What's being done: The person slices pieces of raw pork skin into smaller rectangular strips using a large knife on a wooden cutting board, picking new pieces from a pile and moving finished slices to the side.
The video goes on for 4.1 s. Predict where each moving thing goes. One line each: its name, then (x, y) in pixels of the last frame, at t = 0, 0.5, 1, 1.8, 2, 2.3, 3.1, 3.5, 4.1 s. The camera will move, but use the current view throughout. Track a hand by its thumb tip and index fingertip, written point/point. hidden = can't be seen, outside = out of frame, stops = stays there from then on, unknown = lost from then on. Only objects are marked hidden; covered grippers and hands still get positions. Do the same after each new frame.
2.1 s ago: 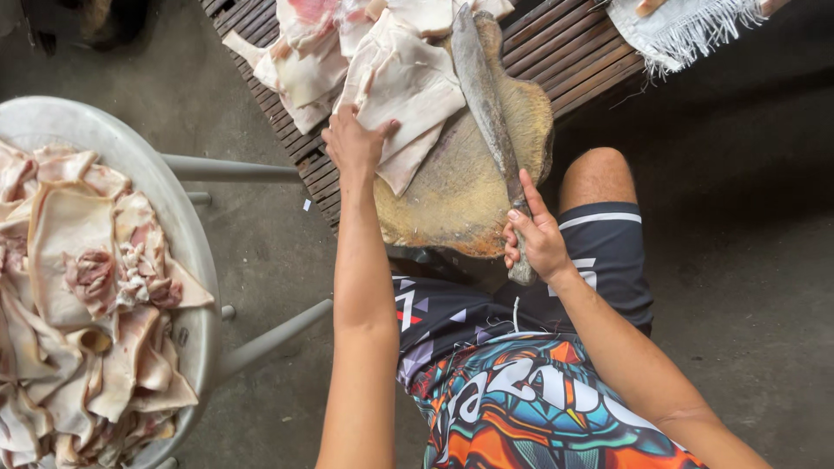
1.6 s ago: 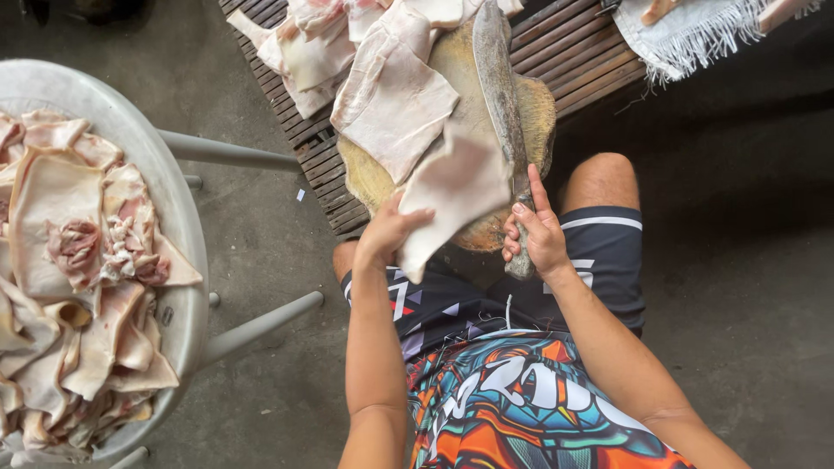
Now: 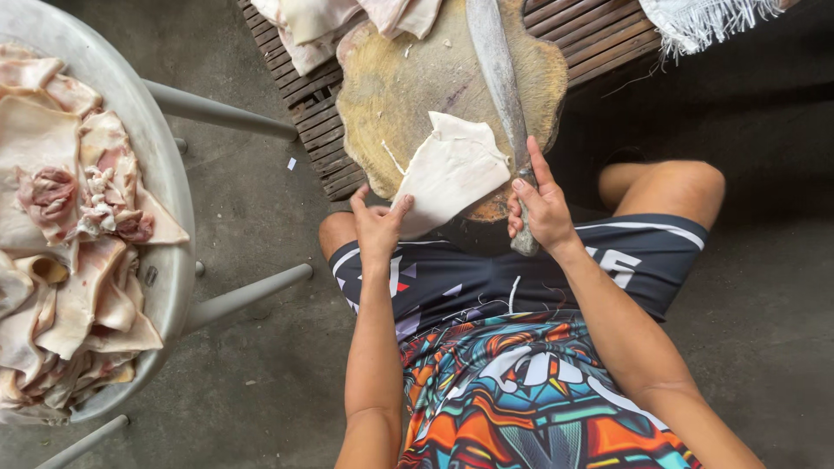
large knife: (506, 104) (465, 141) (549, 142) (468, 145) (465, 119) (525, 120) (457, 129) (495, 113) (544, 117)
tapered white pork skin piece: (450, 173) (457, 178) (451, 180) (458, 158) (458, 154) (457, 157) (457, 158) (456, 161) (449, 164)
left hand: (410, 200)/(371, 188) (432, 213)/(425, 215) (419, 200)/(409, 183) (424, 179)/(420, 167) (423, 178)/(416, 165) (422, 182)/(417, 169) (432, 180)/(422, 168) (428, 184)/(422, 179) (422, 179)/(414, 168)
right hand: (517, 188)/(531, 141) (514, 237)/(510, 198) (548, 263)/(566, 236) (518, 237)/(512, 194) (527, 230)/(524, 182) (540, 248)/(550, 222) (509, 228)/(504, 187) (539, 245)/(536, 221) (550, 266)/(575, 237)

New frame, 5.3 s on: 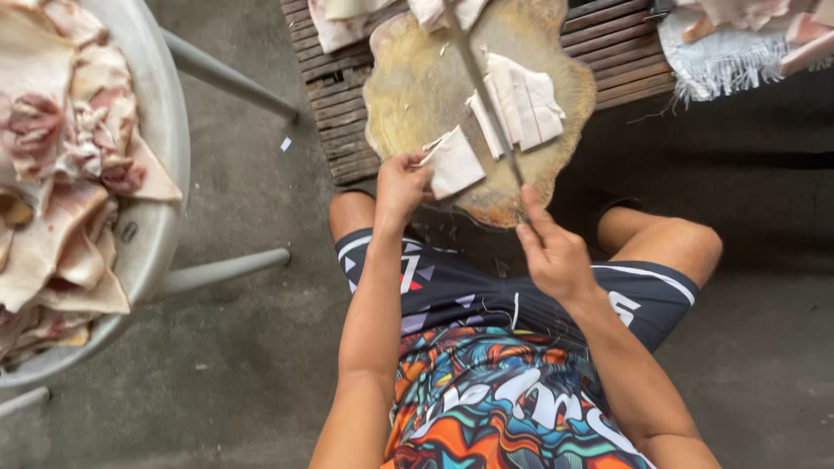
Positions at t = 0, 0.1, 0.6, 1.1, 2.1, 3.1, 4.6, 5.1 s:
large knife: (490, 111) (507, 108) (479, 123) (456, 161) (602, 34) outside (553, 137) (489, 144)
tapered white pork skin piece: (452, 163) (459, 163) (450, 160) (495, 119) (497, 102) outside hidden hidden
broad pinkish pork skin sheet: (430, 9) (430, 9) (430, 9) (430, 9) (430, 9) (430, 9) (457, 151) (453, 161)
left hand: (431, 169)/(431, 159) (437, 168)/(436, 159) (433, 164)/(433, 155) (422, 171)/(418, 162) (485, 139)/(466, 89) outside (400, 154)/(403, 137) (400, 170)/(398, 159)
right hand: (522, 234)/(529, 193) (538, 250)/(551, 208) (519, 242)/(522, 201) (499, 255)/(500, 217) (570, 168)/(603, 122) (652, 163)/(722, 129) (563, 228)/(579, 186) (521, 244)/(524, 204)

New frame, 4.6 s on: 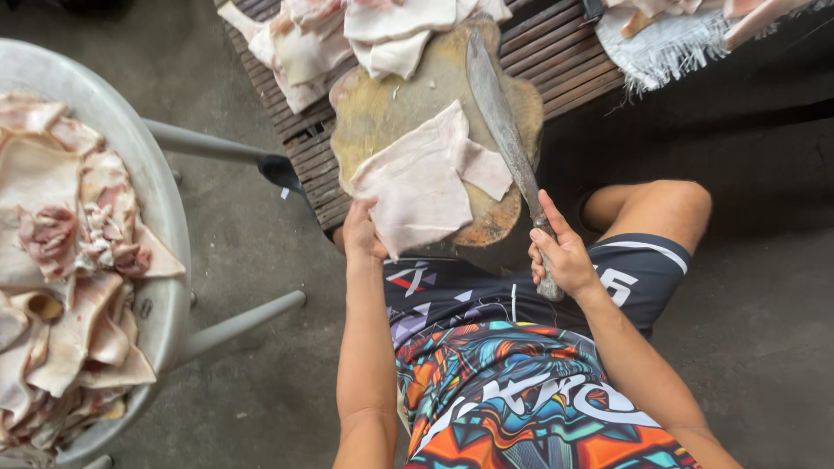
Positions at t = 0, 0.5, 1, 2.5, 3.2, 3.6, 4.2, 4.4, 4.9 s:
large knife: (511, 150) (450, 169) (588, 122) (519, 144) (475, 150) (490, 152) (483, 133) (467, 121) (465, 154)
broad pinkish pork skin sheet: (420, 182) (424, 189) (423, 188) (366, 169) stops
pork skin strip: hidden hidden hidden (502, 179) (447, 145) (437, 146) (430, 163) stops
small rectangular pork skin piece: hidden hidden hidden hidden hidden hidden (448, 149) (452, 147) (482, 110)
left hand: (375, 191)/(376, 174) (379, 205)/(376, 194) (377, 202)/(374, 190) (467, 139)/(457, 129) (421, 153)/(420, 146) (422, 155)/(420, 146) (437, 135)/(435, 108) (437, 152)/(427, 131) (406, 166)/(396, 153)
right hand: (537, 234)/(547, 191) (499, 257)/(493, 219) (531, 267)/(548, 247) (539, 237)/(550, 193) (523, 248)/(522, 205) (526, 254)/(531, 217) (519, 226)/(521, 184) (514, 245)/(518, 199) (505, 249)/(502, 208)

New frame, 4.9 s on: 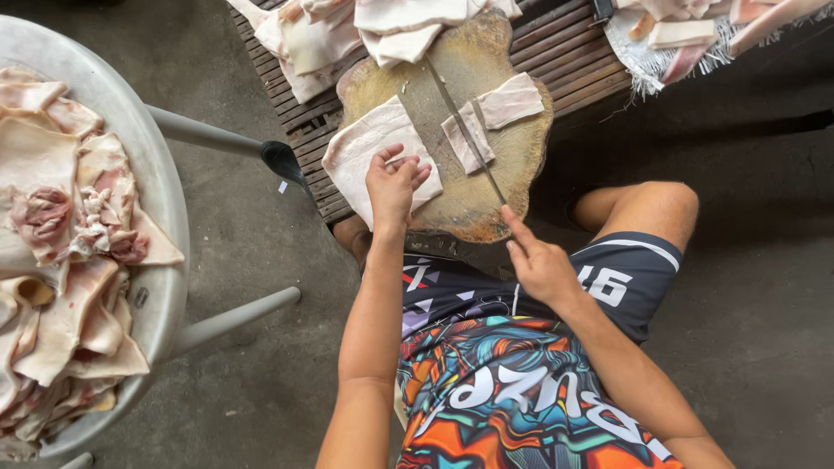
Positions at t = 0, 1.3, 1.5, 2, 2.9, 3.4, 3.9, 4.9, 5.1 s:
large knife: (473, 149) (499, 111) (543, 124) (494, 119) (545, 129) (474, 157) (492, 138) (465, 150) (508, 138)
broad pinkish pork skin sheet: (378, 159) (378, 159) (378, 159) (386, 163) (441, 173) (436, 172) (425, 176) stops
left hand: (412, 160)/(402, 147) (432, 138)/(423, 117) (379, 160)/(373, 145) (367, 171)/(338, 165) (402, 177)/(402, 161) (390, 171)/(394, 166) (384, 172)/(387, 162) (394, 188)/(396, 187) (404, 199)/(402, 192)
right hand: (510, 245)/(509, 204) (544, 236)/(547, 190) (553, 267)/(575, 234) (532, 245)/(533, 204) (576, 274)/(590, 234) (526, 241)/(521, 205) (533, 270)/(539, 234) (519, 251)/(515, 211) (553, 276)/(565, 237)

